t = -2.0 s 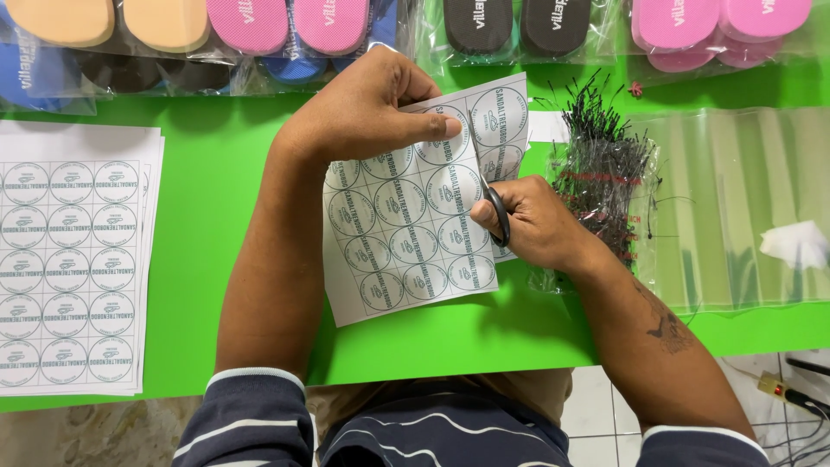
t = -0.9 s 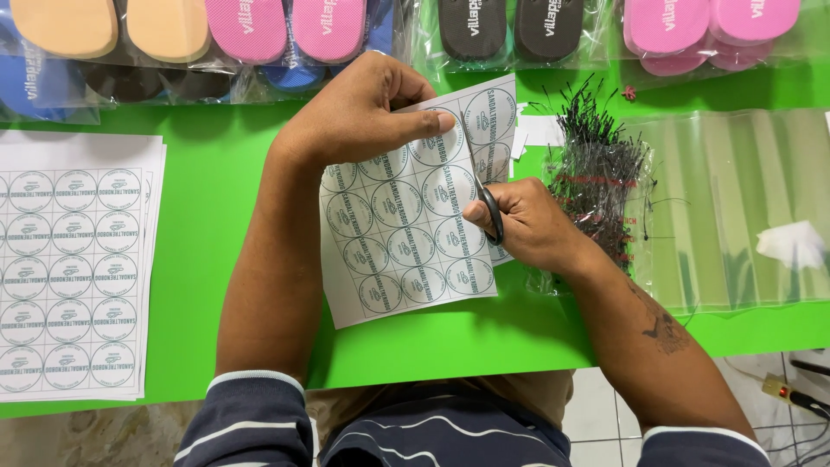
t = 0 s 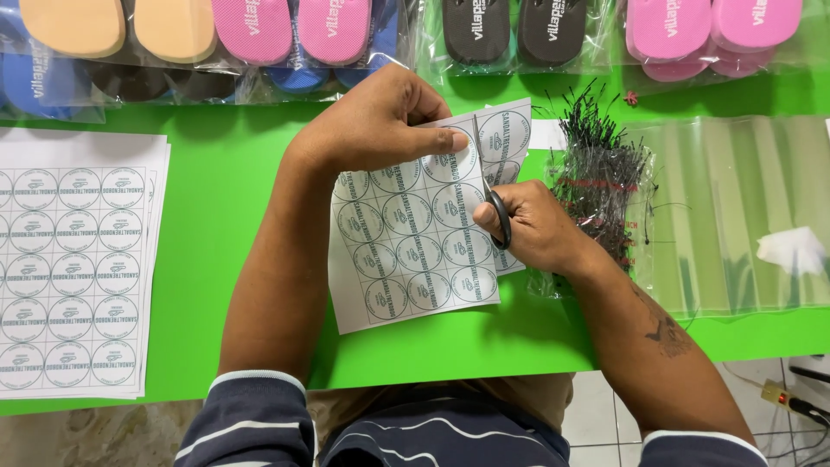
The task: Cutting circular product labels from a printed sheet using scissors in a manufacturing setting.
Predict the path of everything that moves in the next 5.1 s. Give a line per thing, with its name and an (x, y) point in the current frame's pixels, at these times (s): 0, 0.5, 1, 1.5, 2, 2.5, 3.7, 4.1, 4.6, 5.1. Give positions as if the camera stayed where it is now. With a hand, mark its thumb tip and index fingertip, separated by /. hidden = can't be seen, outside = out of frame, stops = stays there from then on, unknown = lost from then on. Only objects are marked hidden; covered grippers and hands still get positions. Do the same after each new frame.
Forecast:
black-handled scissors: (490, 195) (489, 192) (489, 191) (486, 191) (486, 192) (485, 188) (483, 179) (497, 168) (603, 129) (606, 130)
printed label sheet: (410, 224) (409, 225) (409, 224) (407, 228) (410, 229) (410, 229) (349, 295) (248, 259) stops
strip of four round labels: (503, 176) (500, 175) (499, 174) (497, 177) (498, 178) (497, 177) (487, 215) (487, 215) (487, 215) (490, 208)
left hand: (463, 144)/(414, 154) (463, 143)/(422, 159) (462, 141)/(425, 157) (466, 144)/(440, 163) (469, 147)/(438, 165) (467, 146)/(434, 163) (408, 167)/(368, 196) (327, 151)/(298, 166) (476, 171)/(434, 114) (481, 152)/(458, 142)
right hand: (473, 210)/(510, 232) (474, 209)/(512, 231) (474, 207)/(513, 229) (472, 210)/(510, 232) (473, 210)/(512, 232) (469, 208)/(510, 231) (468, 181)/(463, 228) (488, 172)/(472, 216) (596, 137)/(535, 162) (574, 138)/(536, 150)

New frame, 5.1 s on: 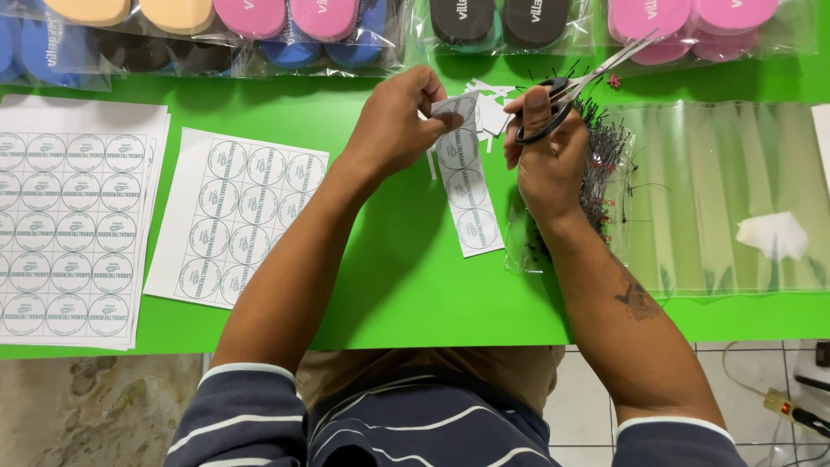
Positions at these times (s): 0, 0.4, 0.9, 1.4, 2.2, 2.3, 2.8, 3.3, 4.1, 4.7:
black-handled scissors: (568, 93) (556, 99) (546, 103) (460, 144) (563, 117) (550, 125) (515, 112) (516, 113) (484, 142) (453, 171)
strip of four round labels: (466, 176) (411, 88) (410, 112) (297, 92) (394, 97) (409, 104) (398, 125) (393, 142) (353, 117) (370, 119)
left hand: (459, 123)/(436, 111) (364, 60)/(350, 68) (446, 129)/(442, 146) (350, 85)/(372, 115) (436, 117)/(436, 120) (444, 122)/(444, 126) (463, 134)/(456, 129) (473, 157)/(442, 87) (420, 108)/(427, 134) (432, 116)/(439, 123)
right hand: (536, 99)/(506, 117) (487, 128)/(502, 105) (474, 136)/(506, 99) (428, 166)/(453, 134) (504, 113)/(522, 102) (484, 127)/(511, 109) (479, 133)/(511, 106) (480, 135)/(512, 105) (480, 146)/(453, 188) (440, 177)/(444, 225)

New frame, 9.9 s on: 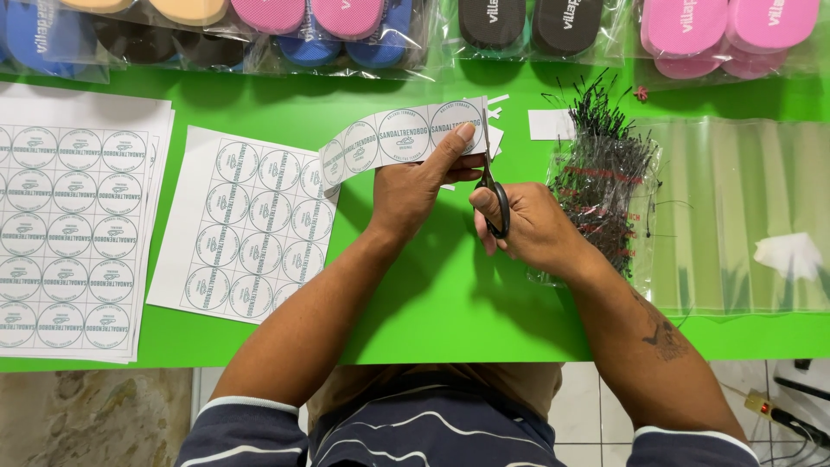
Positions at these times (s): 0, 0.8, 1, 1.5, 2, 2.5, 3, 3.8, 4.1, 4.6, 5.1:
black-handled scissors: (488, 176) (490, 175) (494, 175) (495, 174) (495, 173) (494, 173) (494, 173) (494, 171) (493, 170) (503, 164) (582, 150)
strip of four round labels: (403, 135) (406, 136) (413, 138) (412, 138) (412, 139) (411, 138) (411, 139) (411, 137) (412, 138) (412, 138) (432, 141)
left hand: (472, 137)/(470, 138) (480, 132)/(472, 137) (483, 141)/(476, 147) (482, 142)/(471, 143) (482, 142)/(471, 143) (482, 140)/(471, 141) (483, 143)/(471, 140) (483, 140)/(475, 135) (481, 142)/(475, 142) (485, 138)/(475, 144) (499, 147)/(481, 146)
right hand: (471, 185)/(478, 236) (473, 184)/(478, 234) (481, 181)/(480, 231) (480, 180)/(480, 231) (480, 179)/(481, 231) (477, 181)/(482, 231) (476, 181)/(479, 231) (475, 179)/(483, 231) (474, 179)/(482, 233) (489, 165)/(484, 219) (509, 156)/(544, 136)

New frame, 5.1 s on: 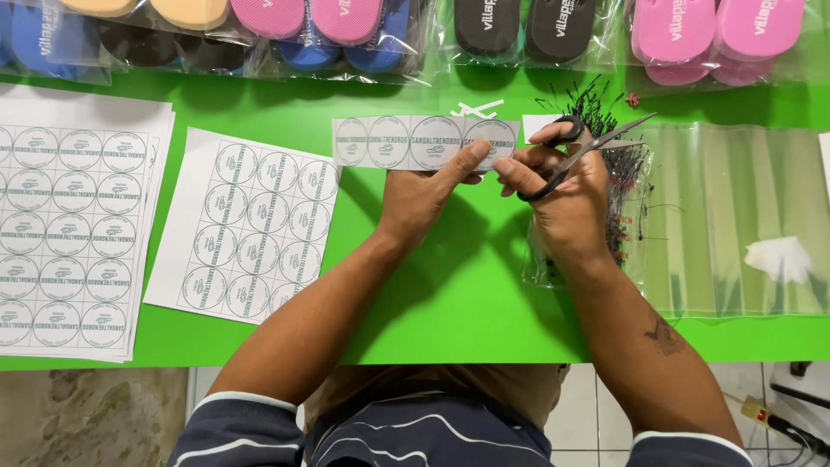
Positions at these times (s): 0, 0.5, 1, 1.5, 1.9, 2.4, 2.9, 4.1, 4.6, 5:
black-handled scissors: (573, 153) (631, 137) (623, 137) (517, 171) (485, 195) (487, 192) (487, 189) stops
strip of four round labels: (427, 144) (454, 107) (447, 125) (393, 100) (415, 122) (429, 130) stops
left hand: (491, 149)/(475, 149) (435, 114)/(436, 131) (476, 142)/(472, 152) (430, 114)/(434, 121) (454, 136)/(458, 140) (465, 144)/(468, 148) stops
right hand: (503, 159)/(536, 140) (547, 130)/(585, 119) (539, 138)/(577, 114) (510, 185)/(482, 219) (478, 204)/(471, 248) (473, 198)/(471, 244) (476, 196)/(470, 243) (477, 196)/(475, 244) stops

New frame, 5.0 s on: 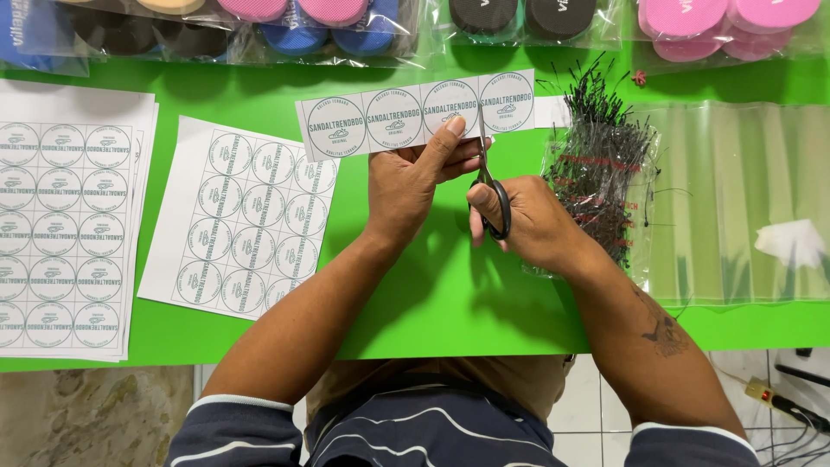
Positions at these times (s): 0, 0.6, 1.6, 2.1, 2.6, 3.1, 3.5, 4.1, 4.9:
strip of four round labels: (419, 114) (417, 113) (417, 117) (421, 127) (421, 127) (420, 126) (419, 127) (418, 128) (432, 140)
left hand: (460, 130)/(463, 128) (460, 125)/(463, 123) (463, 124)/(461, 122) (469, 134)/(465, 135) (471, 132)/(466, 138) (469, 131)/(465, 135) (470, 131)/(464, 134) (471, 131)/(466, 136) (472, 147)/(463, 147)

